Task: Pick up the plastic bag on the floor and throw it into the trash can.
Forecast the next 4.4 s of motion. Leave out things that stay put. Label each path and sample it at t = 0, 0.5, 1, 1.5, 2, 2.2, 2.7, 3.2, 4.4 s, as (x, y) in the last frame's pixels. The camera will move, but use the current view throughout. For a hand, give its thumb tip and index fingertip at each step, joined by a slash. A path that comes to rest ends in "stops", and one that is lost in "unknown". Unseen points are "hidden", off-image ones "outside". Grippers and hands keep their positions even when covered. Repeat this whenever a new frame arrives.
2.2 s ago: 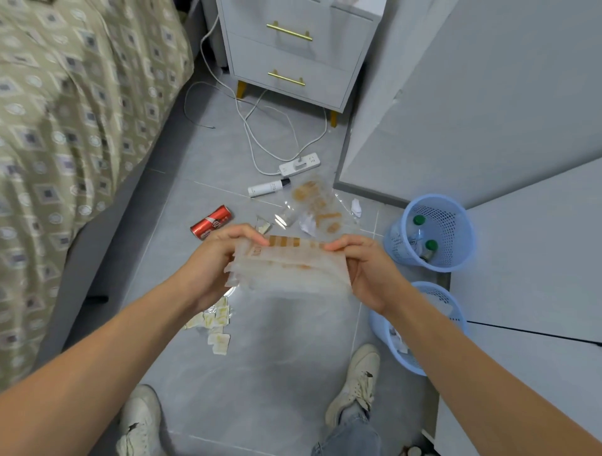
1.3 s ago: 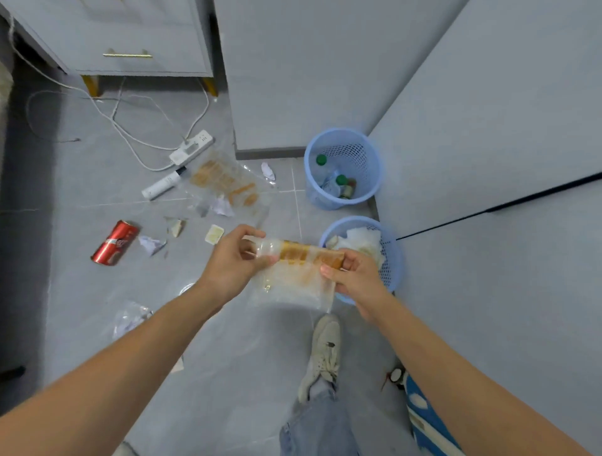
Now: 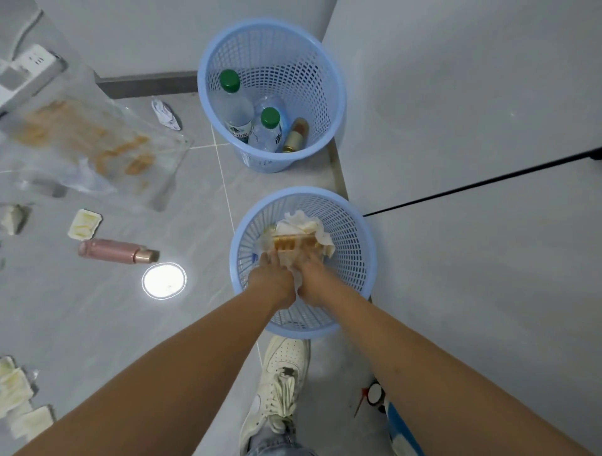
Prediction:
stained clear plastic bag: (290, 250) (302, 247) (298, 249) stops
stained clear plastic bag: (89, 146) (89, 146) (89, 146) (89, 146) (81, 150) (88, 152) (24, 172) outside hidden
left hand: (285, 288)/(285, 259) (277, 296)/(280, 261) outside outside/(2, 191) (62, 176)/(62, 180) (58, 173)/(51, 181) outside unknown
right hand: (297, 277)/(293, 254) (298, 281)/(284, 253) (47, 276)/(15, 267) (93, 141)/(79, 138) (107, 129)/(108, 106) (109, 120)/(118, 119) (89, 140)/(92, 139) outside unknown

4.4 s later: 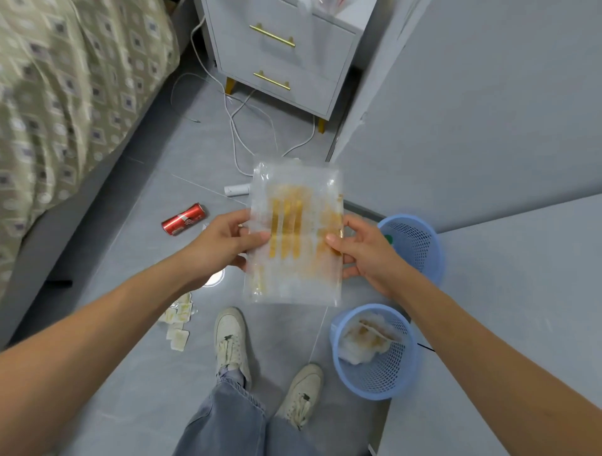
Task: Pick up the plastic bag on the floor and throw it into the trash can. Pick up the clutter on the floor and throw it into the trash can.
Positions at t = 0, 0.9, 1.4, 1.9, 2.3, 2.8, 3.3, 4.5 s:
stained clear plastic bag: (295, 233) (348, 299) (378, 392) (378, 352) (375, 352) (369, 343) stops
left hand: (268, 235)/(275, 222) (317, 272)/(323, 265) (362, 367)/(369, 367) (361, 334)/(365, 329) (359, 351)/(361, 340) (353, 370)/(359, 353) (354, 367)/(361, 346) (137, 360)/(138, 348)
right hand: (326, 237)/(324, 234) (376, 299)/(386, 285) (394, 405)/(408, 411) (397, 361)/(398, 357) (385, 364)/(390, 356) (361, 362)/(372, 335) (362, 363)/(367, 343) (186, 331)/(184, 320)

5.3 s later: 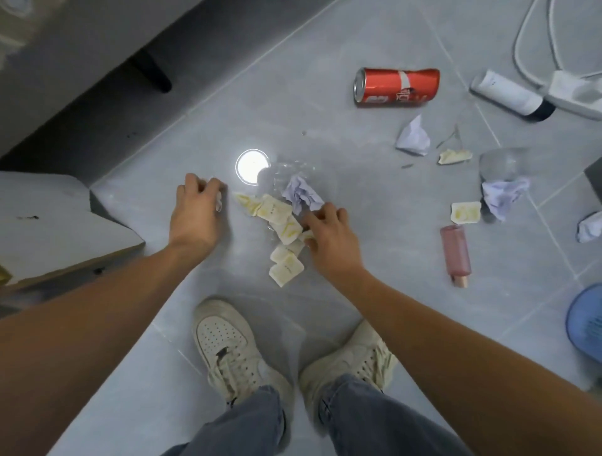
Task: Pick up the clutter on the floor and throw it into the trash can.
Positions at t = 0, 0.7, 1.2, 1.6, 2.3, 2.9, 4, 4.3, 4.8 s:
small crumpled paper ball: (216, 198) (343, 228) outside outside outside outside outside hidden hidden
clear plastic wrapper: (290, 183) (385, 231) outside outside outside hidden hidden hidden hidden
crumpled white paper: (302, 194) (398, 218) (394, 224) (394, 224) (394, 224) (384, 214) outside outside outside
folded yellowish paper scrap: (247, 202) (247, 202) (247, 202) (247, 202) (247, 202) (265, 197) outside outside hidden
left hand: (210, 214)/(221, 191) (338, 238)/(337, 214) outside outside outside/(562, 433) (277, 238)/(272, 210) outside outside (310, 279)/(300, 264)
right hand: (316, 244)/(309, 227) (409, 267)/(406, 262) outside outside outside (377, 250)/(383, 215) outside outside (361, 311)/(371, 289)

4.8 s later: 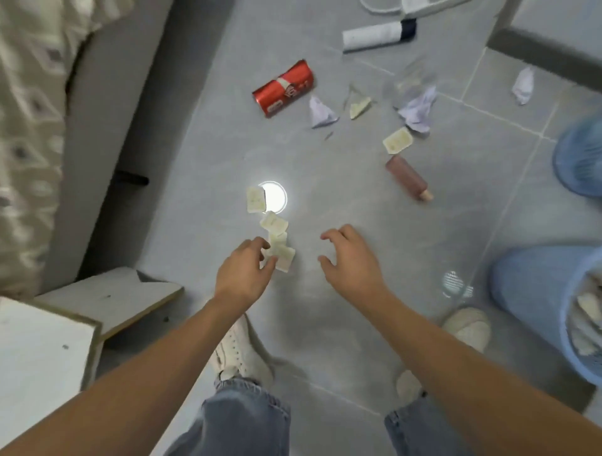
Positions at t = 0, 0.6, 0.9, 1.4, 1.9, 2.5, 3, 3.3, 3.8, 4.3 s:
stained square paper pad: (256, 198) (255, 197) (256, 226) (266, 234) (276, 242) (482, 248) outside hidden hidden hidden
stained square paper pad: (274, 223) (270, 222) (282, 213) (299, 215) (289, 241) (562, 244) outside hidden hidden hidden
left hand: (275, 253)/(267, 247) (261, 230)/(261, 206) (282, 257)/(257, 232) (282, 252)/(275, 238) (277, 246)/(272, 243) (494, 257)/(486, 251) outside (556, 231)/(533, 217) (397, 95)/(387, 82) (366, 121)/(354, 102)
right hand: (321, 257)/(323, 238) (284, 245)/(271, 226) (292, 237)/(292, 220) (308, 221)/(305, 209) (291, 246)/(289, 236) (557, 252)/(574, 254) outside outside (430, 120)/(439, 98) (410, 124)/(418, 104)

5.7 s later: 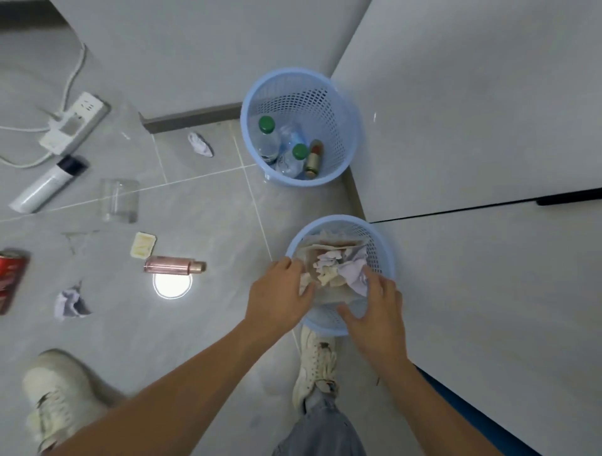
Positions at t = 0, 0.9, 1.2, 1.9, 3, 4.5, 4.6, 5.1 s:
red soda can: (8, 280) (8, 280) (8, 280) (8, 280) (8, 280) (29, 275) (43, 267) (243, 92)
clear plastic container: (119, 200) (119, 200) (119, 200) (119, 200) (119, 200) (112, 210) (126, 210) (318, 119)
large crumpled white paper: (354, 272) (308, 270) (292, 270) hidden hidden hidden hidden hidden
crumpled white paper: (70, 304) (70, 303) (95, 299) (135, 236) (296, 268) hidden hidden (303, 262)
stained square paper pad: (143, 245) (137, 248) (144, 246) (210, 168) (339, 276) hidden hidden hidden
small white paper wad: (199, 144) (199, 144) (199, 144) (200, 150) (332, 259) hidden hidden hidden
left hand: (315, 280)/(305, 272) (73, 316)/(51, 298) (86, 301)/(73, 292) (125, 239)/(120, 231) (285, 281)/(276, 256) (34, 273)/(7, 269) (46, 267)/(22, 258) (254, 100)/(240, 34)
right hand: (338, 306)/(365, 268) (125, 260)/(124, 240) (144, 253)/(137, 244) (203, 163)/(197, 150) (332, 275)/(327, 261) (84, 227)/(117, 210) (101, 228)/(131, 208) (302, 126)/(334, 115)

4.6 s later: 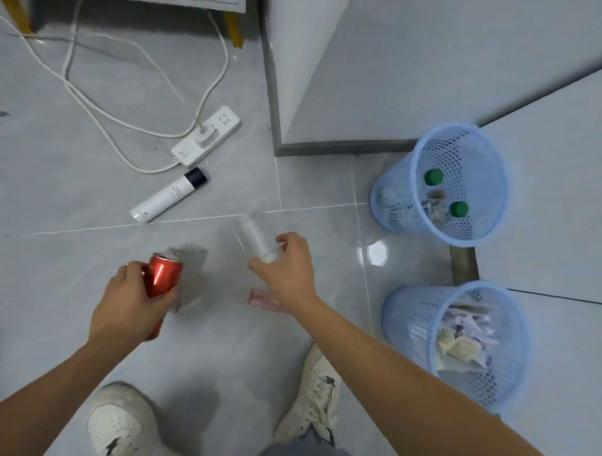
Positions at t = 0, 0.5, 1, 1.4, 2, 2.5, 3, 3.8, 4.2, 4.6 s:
red soda can: (160, 287) (488, 154) (448, 164) (431, 160) stops
white spray bottle with black cap: (169, 196) (169, 196) (169, 196) (169, 196) (175, 191) (200, 216) (491, 147) (455, 196) stops
pink bottle with gold cap: (264, 300) (264, 300) (264, 300) (264, 300) (268, 298) (295, 284) (527, 214) (459, 212) (473, 205) (473, 205)
clear plastic container: (258, 238) (517, 187) (479, 191) (453, 169) (453, 169) (453, 169) (453, 169) (453, 169) (453, 169) hidden
left hand: (175, 292)/(151, 278) (517, 171)/(529, 103) (461, 175)/(464, 146) (327, 190)/(329, 174) (168, 211)/(152, 188) (193, 238)/(187, 224) (500, 172)/(514, 150) (452, 199)/(460, 191) (488, 202)/(486, 188) outside/(524, 33)
right hand: (249, 260)/(275, 241) (532, 200)/(558, 191) (483, 195)/(504, 181) (347, 294)/(351, 279) (275, 312)/(275, 301) (289, 294)/(304, 283) (532, 229)/(550, 218) (462, 215)/(465, 202) (504, 225)/(506, 208) outside/(590, 115)

